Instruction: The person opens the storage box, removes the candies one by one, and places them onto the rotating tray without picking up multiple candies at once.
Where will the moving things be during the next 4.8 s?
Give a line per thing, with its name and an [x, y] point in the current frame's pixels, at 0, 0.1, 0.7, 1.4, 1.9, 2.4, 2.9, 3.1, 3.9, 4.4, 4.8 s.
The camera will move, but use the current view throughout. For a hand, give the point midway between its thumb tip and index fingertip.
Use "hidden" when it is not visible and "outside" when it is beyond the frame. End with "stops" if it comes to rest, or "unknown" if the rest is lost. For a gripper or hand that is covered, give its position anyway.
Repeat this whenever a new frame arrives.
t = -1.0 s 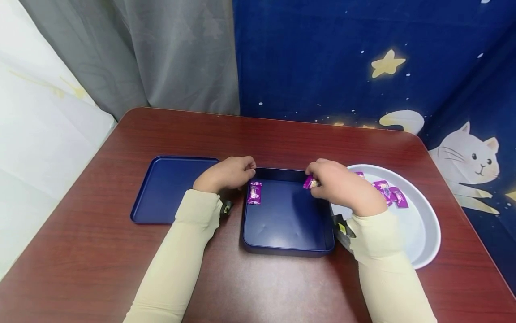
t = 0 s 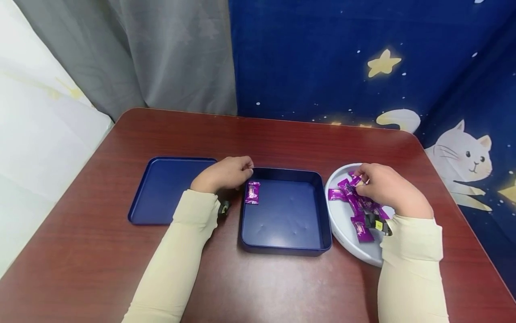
purple wrapped candy: [253, 192] [253, 192] [253, 192] [253, 192] [253, 192] [253, 192] [253, 192] [253, 192] [251, 193] [257, 198] [263, 202]
right hand: [352, 184] [354, 185] [359, 190] [358, 188] [352, 185] [335, 182] [293, 187] [280, 191] [254, 198] [259, 197] [263, 202]

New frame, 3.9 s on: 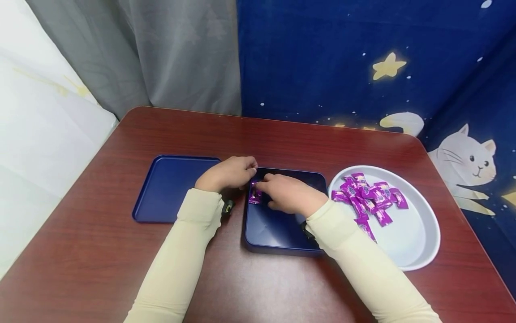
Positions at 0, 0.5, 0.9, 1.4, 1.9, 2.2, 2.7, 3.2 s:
purple wrapped candy: [256, 193] [261, 198] [267, 202] [266, 203] [275, 198] [295, 182] [347, 180] hidden
right hand: [258, 198] [263, 197] [267, 202] [264, 203] [272, 199] [292, 184] [343, 183] unknown

